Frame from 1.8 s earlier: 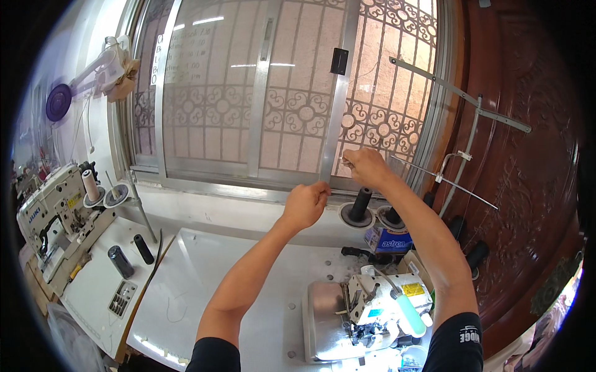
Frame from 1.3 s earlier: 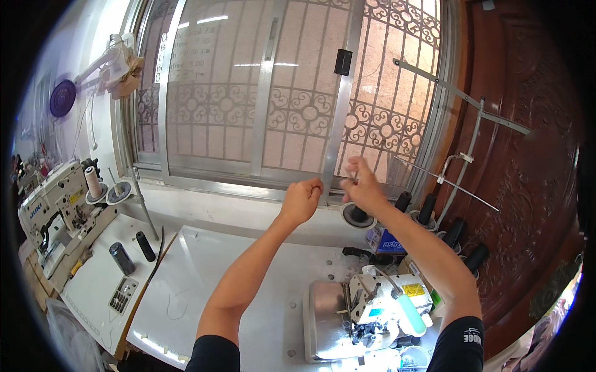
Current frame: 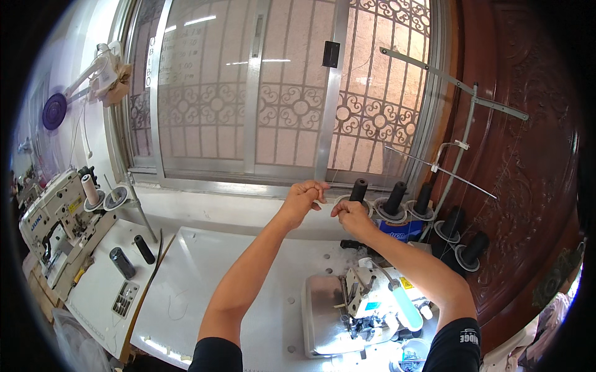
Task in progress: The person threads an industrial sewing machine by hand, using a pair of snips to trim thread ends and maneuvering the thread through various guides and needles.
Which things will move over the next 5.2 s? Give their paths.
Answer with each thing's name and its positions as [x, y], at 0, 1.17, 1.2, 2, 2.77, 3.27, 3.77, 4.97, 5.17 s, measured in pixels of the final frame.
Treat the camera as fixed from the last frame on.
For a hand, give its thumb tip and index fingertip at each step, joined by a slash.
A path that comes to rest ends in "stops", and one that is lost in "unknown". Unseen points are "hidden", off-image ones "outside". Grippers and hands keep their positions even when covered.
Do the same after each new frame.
sewing thread strands: [330, 201] [332, 188] [332, 188] [335, 188] hidden hidden hidden hidden hidden
left hand: [318, 193]/[322, 199] [319, 197]/[327, 203] [320, 197]/[327, 203] [325, 200]/[330, 206] [260, 327]/[263, 310] unknown
right hand: [341, 214]/[334, 215] [341, 190]/[345, 184] [341, 189]/[345, 183] [340, 177]/[350, 178] [470, 368]/[459, 365] unknown

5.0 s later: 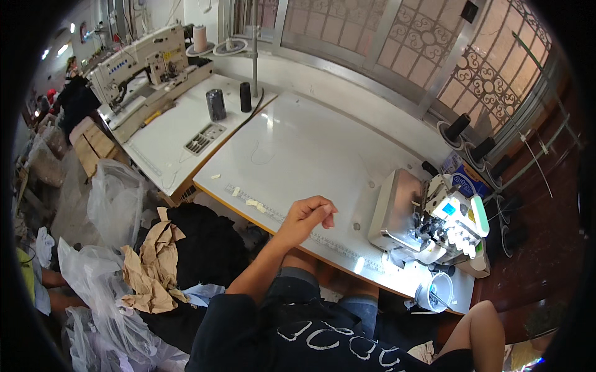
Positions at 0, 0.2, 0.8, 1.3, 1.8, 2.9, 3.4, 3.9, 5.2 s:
red-handled thread snips: hidden hidden hidden hidden hidden [384, 305] [394, 291] [415, 265] [397, 235]
green sewing machine lamp: [480, 215] [480, 215] [480, 215] [480, 215] [480, 215] [452, 199] stops
left hand: [328, 208]/[334, 213] [293, 185]/[287, 175] [330, 145]/[317, 132] [265, 166]/[264, 160] [217, 198]/[210, 181] [430, 197]/[453, 175] [403, 213]/[409, 201] [400, 202]/[403, 195] [418, 180]/[418, 181]
right hand: [422, 320]/[425, 298] [436, 366]/[430, 355] [373, 290]/[364, 289] [369, 290]/[365, 286] [368, 306]/[367, 302] [383, 304]/[380, 299] [390, 291]/[389, 282] [412, 256]/[414, 253] [396, 239]/[398, 235]

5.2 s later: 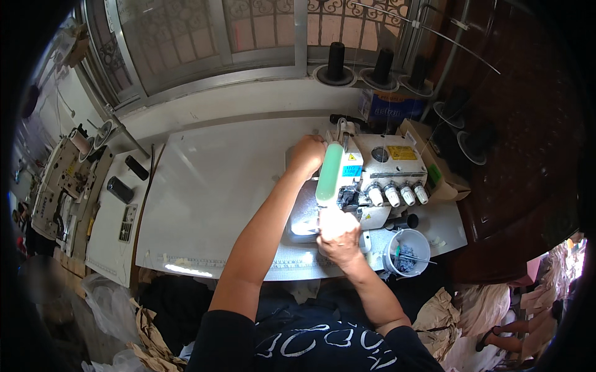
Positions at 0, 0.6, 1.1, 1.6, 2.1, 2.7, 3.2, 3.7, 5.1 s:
red-handled thread snips: [319, 223] [337, 255] [345, 232] [343, 223] [339, 218] stops
left hand: [322, 146]/[324, 146] [311, 184]/[311, 169] [310, 198]/[315, 198] [305, 211]/[314, 209] stops
right hand: [321, 227]/[321, 222] [335, 258]/[331, 244] [344, 245]/[343, 234] [344, 233]/[348, 234] [340, 233]/[346, 232] [339, 228]/[344, 228] stops

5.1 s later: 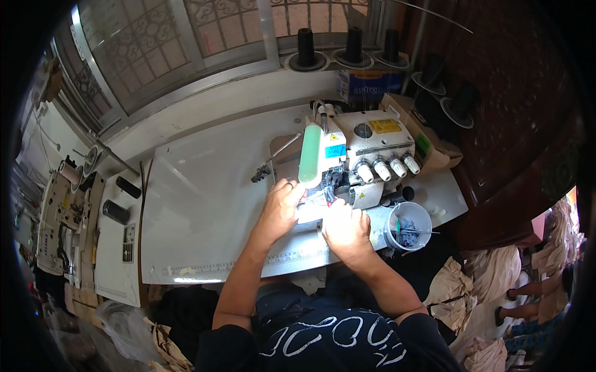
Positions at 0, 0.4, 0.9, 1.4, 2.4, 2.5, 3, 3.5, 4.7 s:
red-handled thread snips: [330, 201] [328, 197] [330, 202] [328, 197] [331, 201] [332, 209] [337, 206] [329, 199] [334, 230]
right hand: [331, 212]/[337, 212] [329, 215]/[334, 212] [332, 214]/[338, 215] [328, 215]/[334, 212] [330, 219]/[334, 217] [331, 224]/[335, 222] [335, 221]/[343, 221] [327, 214]/[335, 208] [340, 241]/[341, 234]

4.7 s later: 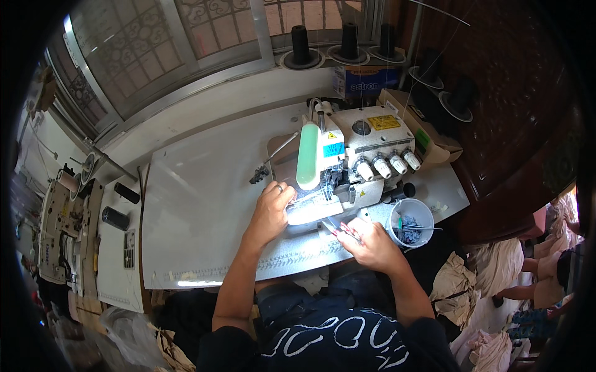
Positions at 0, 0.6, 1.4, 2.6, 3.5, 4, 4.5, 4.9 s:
red-handled thread snips: [336, 230] [331, 244] [275, 208] [404, 191] [395, 190] [394, 199] [395, 188] [388, 186]
sewing thread strands: [305, 197] [260, 197] [208, 209] [303, 184] [315, 179] [282, 172] [247, 200] [243, 204]
left hand: [287, 202]/[292, 199] [193, 215]/[197, 211] [129, 227]/[130, 221] [294, 184]/[280, 186] [306, 171]/[302, 169] [239, 162]/[236, 175] [158, 222]/[162, 237] [151, 232]/[154, 248]
right hand: [342, 241]/[342, 233] [339, 253]/[341, 250] [289, 206]/[291, 200] [388, 183]/[387, 171] [376, 187]/[374, 181] [375, 195]/[377, 182] [376, 181]/[378, 169] [367, 182]/[363, 192]

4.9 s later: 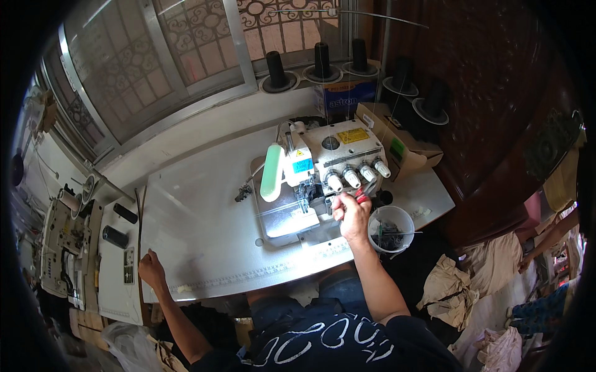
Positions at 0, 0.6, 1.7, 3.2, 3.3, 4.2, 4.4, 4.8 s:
red-handled thread snips: [363, 195] [364, 219] [370, 194] [341, 208] [336, 211] [375, 208] [369, 198] [365, 212]
sewing thread strands: [233, 222] [225, 232] [259, 207] [249, 211] [247, 207] [240, 218] [236, 220] [234, 223]
left hand: [148, 250]/[152, 264] [123, 275]/[128, 281] [218, 212]/[230, 219] [167, 217]/[166, 225] [162, 218]/[163, 225] [128, 231]/[134, 232] [119, 235]/[124, 235] [110, 246]/[115, 245]
right hand: [343, 193]/[339, 203] [347, 217]/[351, 202] [350, 192]/[350, 187] [326, 205]/[325, 205] [319, 209]/[320, 201] [359, 206]/[362, 194] [352, 198]/[356, 185] [346, 212]/[344, 204]

